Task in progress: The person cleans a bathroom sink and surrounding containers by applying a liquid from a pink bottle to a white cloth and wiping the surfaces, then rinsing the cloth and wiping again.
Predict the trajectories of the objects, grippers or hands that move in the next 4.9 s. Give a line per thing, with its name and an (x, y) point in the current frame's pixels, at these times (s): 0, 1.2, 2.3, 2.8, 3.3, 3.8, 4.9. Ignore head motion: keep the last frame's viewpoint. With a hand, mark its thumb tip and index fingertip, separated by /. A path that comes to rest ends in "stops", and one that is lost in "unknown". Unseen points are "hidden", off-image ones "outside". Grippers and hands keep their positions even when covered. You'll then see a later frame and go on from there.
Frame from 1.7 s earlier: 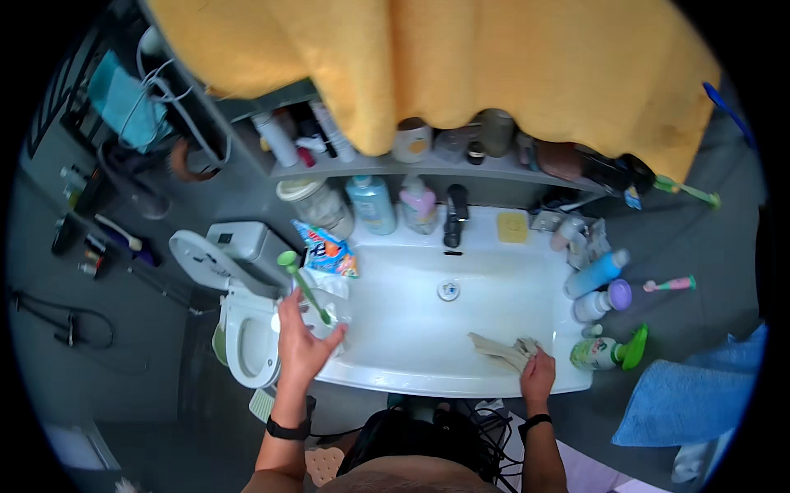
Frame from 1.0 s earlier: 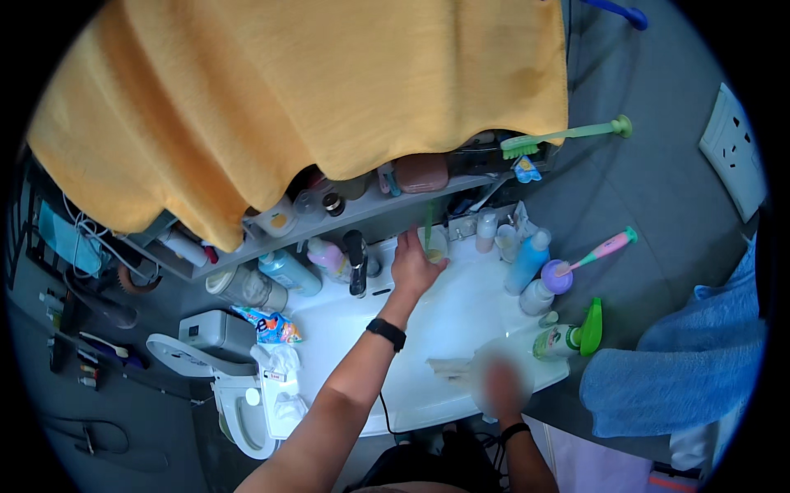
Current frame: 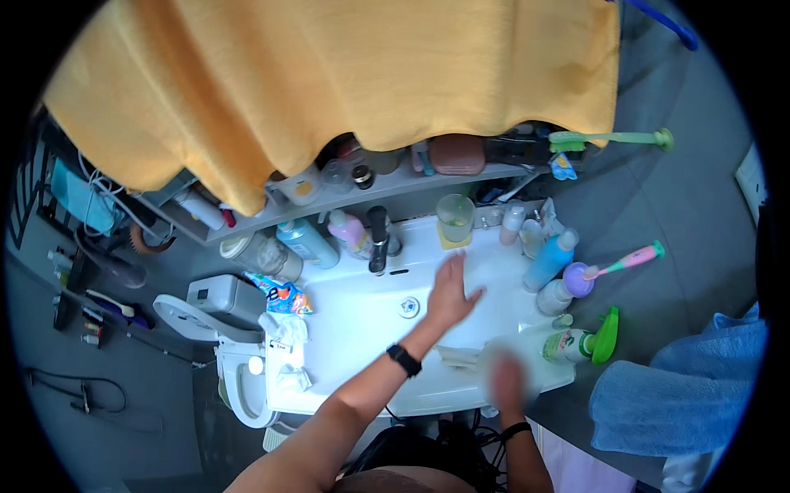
white cloth: (463, 359) (334, 302) (307, 290) (353, 300) (332, 294) (314, 314) (348, 301)
black faucet handle: (378, 221) (342, 226) (299, 221) stops
left hand: (482, 300)/(458, 263) (317, 299)/(337, 297) (310, 292)/(325, 290) (329, 292)/(347, 295) (300, 280)/(316, 275) (324, 305)/(337, 306) (333, 305)/(348, 307)
right hand: (498, 381)/(502, 366) (320, 240)/(315, 248) (308, 305)/(316, 290) (364, 296)/(364, 297) (343, 321)/(346, 310) (294, 328)/(302, 324) (352, 288)/(353, 294)

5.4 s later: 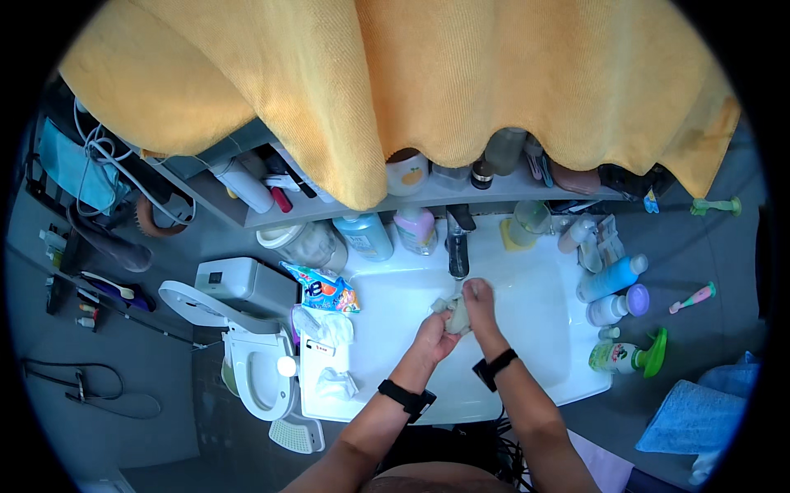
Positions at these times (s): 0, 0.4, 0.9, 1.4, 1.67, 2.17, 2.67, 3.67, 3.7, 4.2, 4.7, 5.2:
white cloth: (456, 314) (447, 308) (452, 313) (466, 341) (484, 362) (491, 375) (505, 406) (506, 388) (506, 389) (490, 392) (489, 380) (507, 395)
pink pump bottle: (416, 229) (416, 229) (416, 229) (416, 229) (416, 229) (416, 229) (416, 229) (416, 229) (416, 229) (416, 229) (416, 229) (400, 225)
left hand: (448, 318)/(458, 312) (443, 309)/(459, 307) (440, 299)/(455, 305) (461, 339)/(472, 343) (479, 352)/(492, 356) (517, 411)/(512, 408) (517, 426)/(521, 425) (522, 414)/(517, 417) (521, 415)/(514, 416) (515, 425)/(509, 417) (476, 409)/(455, 375) (417, 271)/(364, 246)
right hand: (461, 303)/(465, 297) (452, 304)/(451, 298) (469, 261)/(477, 233) (480, 313)/(472, 305) (480, 345)/(471, 356) (479, 377)/(482, 372) (504, 390)/(482, 383) (498, 388)/(493, 387) (496, 390)/(493, 387) (496, 386)/(492, 380) (502, 386)/(497, 362) (520, 405)/(528, 383)

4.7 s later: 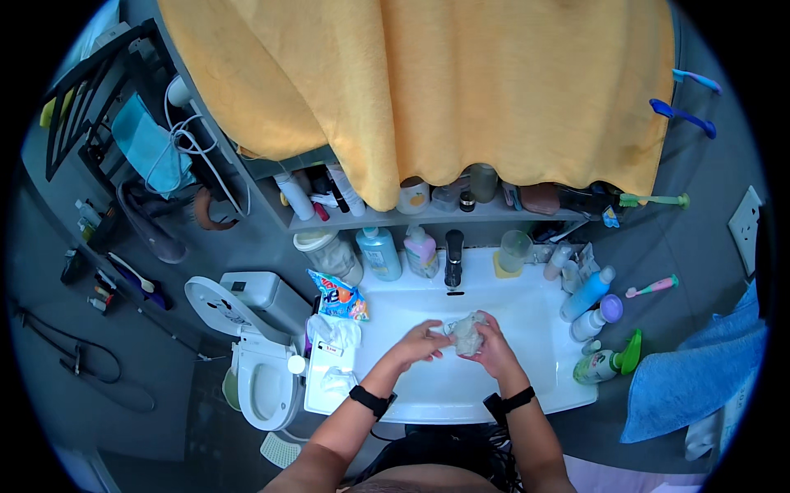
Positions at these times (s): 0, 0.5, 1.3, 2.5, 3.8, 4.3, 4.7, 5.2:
white cloth: (467, 335) (478, 342) (476, 403) outside outside outside outside outside
pink pump bottle: (421, 253) (415, 249) (403, 306) (435, 430) (442, 425) (439, 401) (424, 394) (445, 401)
left hand: (455, 354)/(444, 337) (421, 265)/(387, 246) (398, 331)/(367, 306) outside outside outside outside outside/(421, 487)
right hand: (475, 336)/(473, 326) (487, 346)/(495, 337) (494, 409)/(492, 390) outside outside outside outside outside/(465, 491)

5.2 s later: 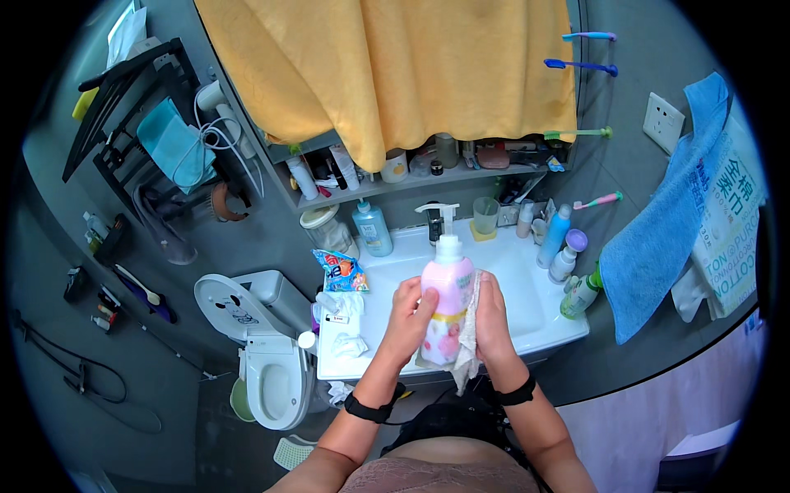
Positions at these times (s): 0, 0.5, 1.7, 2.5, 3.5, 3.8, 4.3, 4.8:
white cloth: (469, 345) (475, 298) (425, 373) (459, 329) (413, 362) (447, 387) (441, 345) (438, 341)
pink pump bottle: (444, 303) (446, 313) (398, 311) (436, 332) (381, 301) (420, 320) (422, 323) (422, 329)
left hand: (434, 306)/(433, 285) (461, 334)/(443, 306) (389, 311)/(394, 289) (444, 358)/(437, 314) (389, 324)/(393, 300) (413, 341)/(413, 303) (438, 352)/(417, 314) (439, 362)/(427, 324)
right hand: (483, 291)/(465, 286) (476, 285)/(472, 268) (445, 325)/(422, 319) (463, 289)/(452, 275) (418, 370)/(437, 338) (461, 321)/(439, 319) (455, 337)/(459, 314) (438, 328)/(436, 309)

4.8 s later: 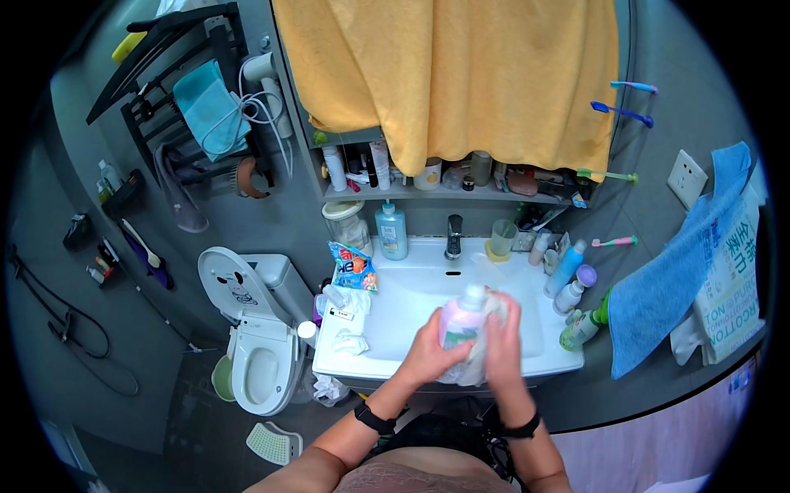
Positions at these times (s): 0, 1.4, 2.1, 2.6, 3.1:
white cloth: (483, 340) (475, 371) (512, 325) (484, 333) (435, 381)
pink pump bottle: (463, 329) (480, 307) (480, 336) (467, 328) (416, 351)
left hand: (476, 361)/(467, 325) (484, 346)/(459, 292) (489, 377)/(475, 314) (477, 370)/(455, 314) (425, 385)/(411, 328)
right hand: (486, 328)/(484, 311) (497, 337)/(481, 332) (494, 316)/(507, 289) (471, 346)/(495, 320) (440, 325)/(422, 327)

